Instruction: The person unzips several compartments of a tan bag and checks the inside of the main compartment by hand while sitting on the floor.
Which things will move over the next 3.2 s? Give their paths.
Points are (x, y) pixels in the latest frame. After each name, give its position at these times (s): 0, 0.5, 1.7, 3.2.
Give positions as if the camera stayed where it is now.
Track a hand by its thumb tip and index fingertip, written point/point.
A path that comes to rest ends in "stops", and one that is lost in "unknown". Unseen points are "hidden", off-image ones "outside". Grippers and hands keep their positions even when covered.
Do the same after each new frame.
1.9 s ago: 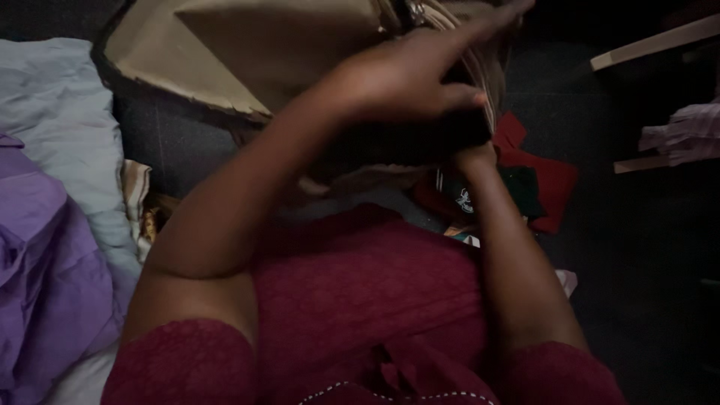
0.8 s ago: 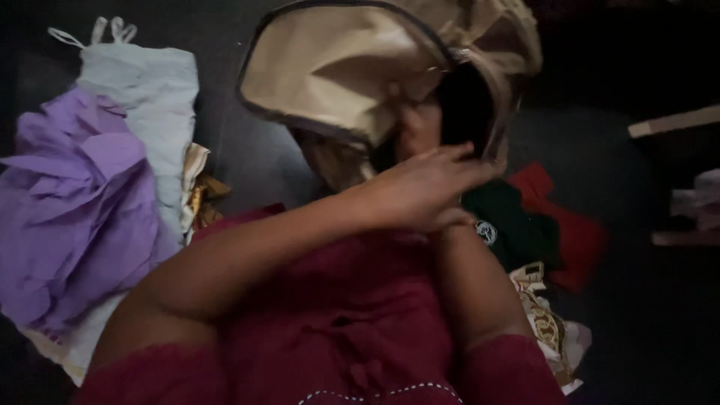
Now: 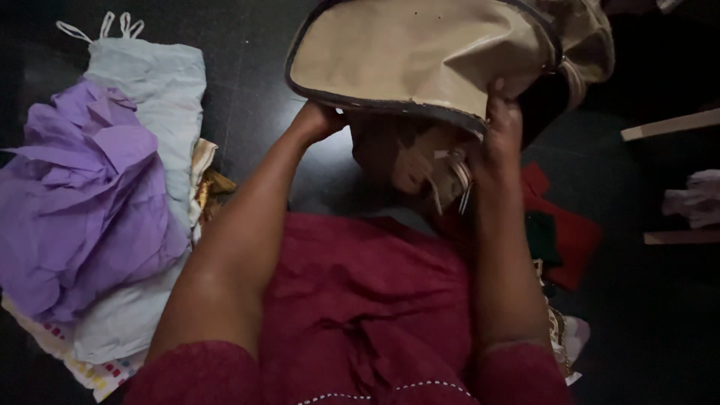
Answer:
tan duffel bag: (450, 84) (457, 83) (344, 123) (356, 136)
left hand: (350, 118)/(353, 94) (382, 120)/(386, 94) (377, 147)/(389, 140) (237, 105)/(226, 107)
right hand: (502, 81)/(478, 77) (527, 55)/(527, 36) (527, 135)/(526, 135) (418, 207)/(418, 205)

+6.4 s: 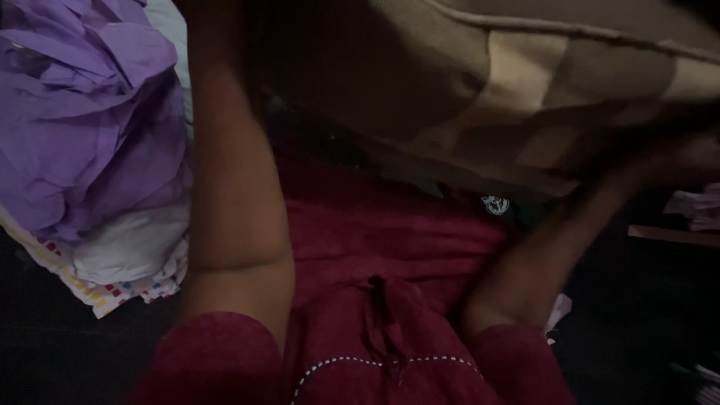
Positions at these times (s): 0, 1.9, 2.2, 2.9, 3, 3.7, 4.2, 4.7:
tan duffel bag: hidden (484, 90) (474, 80) (410, 44) (405, 42) (480, 25) (491, 35) (537, 58)

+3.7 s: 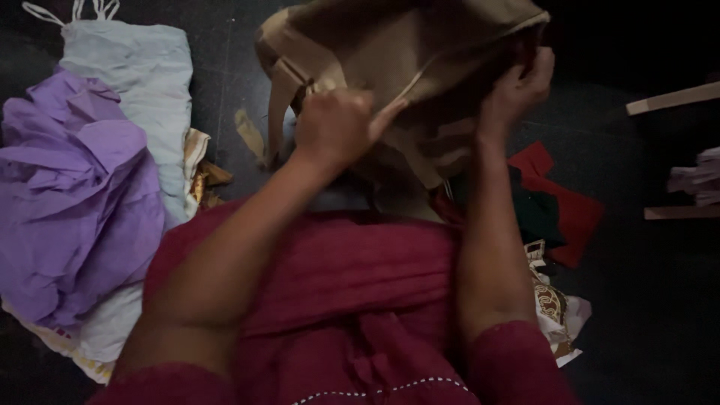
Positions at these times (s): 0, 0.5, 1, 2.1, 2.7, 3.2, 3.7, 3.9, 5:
tan duffel bag: (399, 79) (419, 81) (462, 94) (438, 85) (437, 89) (436, 89) (427, 88) (430, 87) (425, 82)
left hand: (396, 108)/(358, 115) (366, 103)/(353, 96) (392, 112)/(393, 97) (409, 112)/(379, 67) (404, 123)/(379, 73) (393, 119)/(372, 74) (385, 117)/(369, 73) (395, 124)/(378, 80) (377, 123)/(368, 83)
right hand: (524, 56)/(520, 56) (537, 56)/(524, 65) (595, 64)/(582, 67) (458, 102)/(458, 115) (454, 114)/(449, 104) (413, 114)/(423, 122) (538, 82)/(533, 94) (442, 98)/(439, 96) (474, 70)/(471, 68)

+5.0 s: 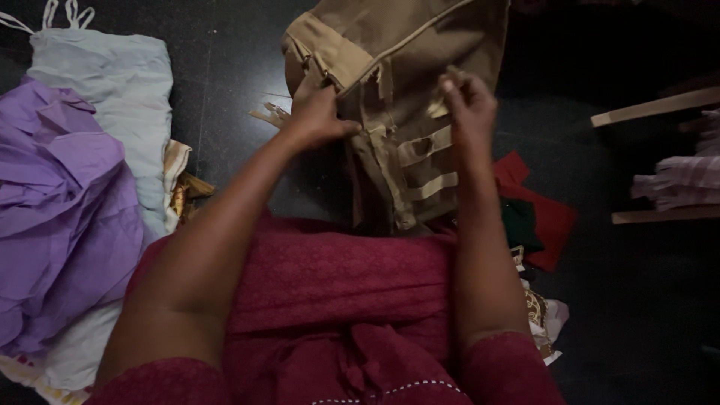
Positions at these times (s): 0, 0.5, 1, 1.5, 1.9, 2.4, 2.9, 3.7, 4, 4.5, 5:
tan duffel bag: (405, 90) (406, 87) (402, 87) (407, 87) (408, 89) (404, 84) (402, 83) (391, 82) stops
left hand: (359, 130)/(349, 91) (366, 134)/(358, 105) (362, 135)/(356, 101) (361, 137)/(355, 117) (361, 138)/(359, 121) (366, 138)/(357, 120) (360, 132)/(355, 114) (364, 112)/(348, 88) (364, 112)/(348, 93) (359, 107)/(352, 84) (368, 103)/(348, 78)
right hand: (450, 78)/(447, 76) (391, 99)/(406, 86) (435, 79)/(443, 79) (388, 97)/(402, 82) (399, 88)/(401, 87) (413, 87)/(417, 84) (426, 88)/(425, 81) (400, 116)/(398, 105) (383, 112)/(393, 92) (382, 128)/(387, 117) (395, 123)/(397, 95)

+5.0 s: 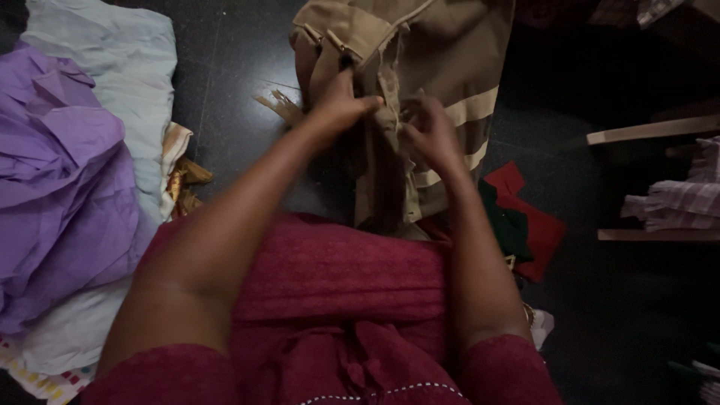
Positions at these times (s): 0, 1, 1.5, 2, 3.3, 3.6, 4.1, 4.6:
tan duffel bag: (405, 84) (396, 84) (375, 77) (371, 74) (345, 74) (337, 73) stops
left hand: (382, 105)/(363, 77) (373, 106)/(352, 94) (350, 69)/(311, 22) (374, 87)/(366, 79) (355, 77)/(348, 59) (351, 85)/(338, 64) (374, 91)/(366, 77) (372, 94)/(366, 74)
right hand: (407, 126)/(411, 99) (386, 138)/(387, 124) (391, 142)/(390, 125) (380, 135)/(375, 90) (397, 118)/(396, 110) (419, 131)/(420, 117) (392, 144)/(401, 132) (390, 151)/(389, 140)

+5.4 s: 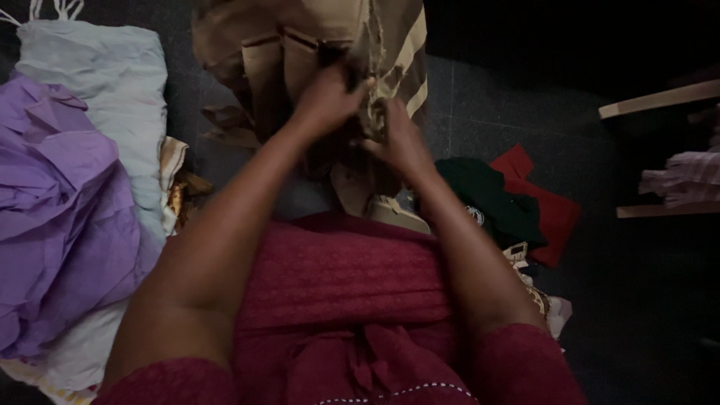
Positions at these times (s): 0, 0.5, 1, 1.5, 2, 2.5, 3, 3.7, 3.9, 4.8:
tan duffel bag: (321, 73) (319, 61) (316, 81) (318, 93) (323, 90) (321, 82) (320, 81) (325, 77) (322, 77) (318, 76)
left hand: (373, 83)/(360, 65) (394, 112)/(384, 117) (397, 97)/(389, 108) (388, 99)/(383, 107) (394, 104)/(388, 115) (392, 109)/(381, 110) (388, 101)/(380, 112) (389, 109)/(377, 114) (388, 101)/(380, 115) (384, 90)/(370, 102)
right hand: (362, 142)/(376, 105) (392, 117)/(395, 90) (398, 124)/(404, 96) (397, 114)/(407, 80) (391, 116)/(400, 95) (401, 112)/(399, 109) (415, 109)/(414, 101) (408, 110)/(408, 104) (405, 112)/(409, 106) (395, 116)/(395, 103)

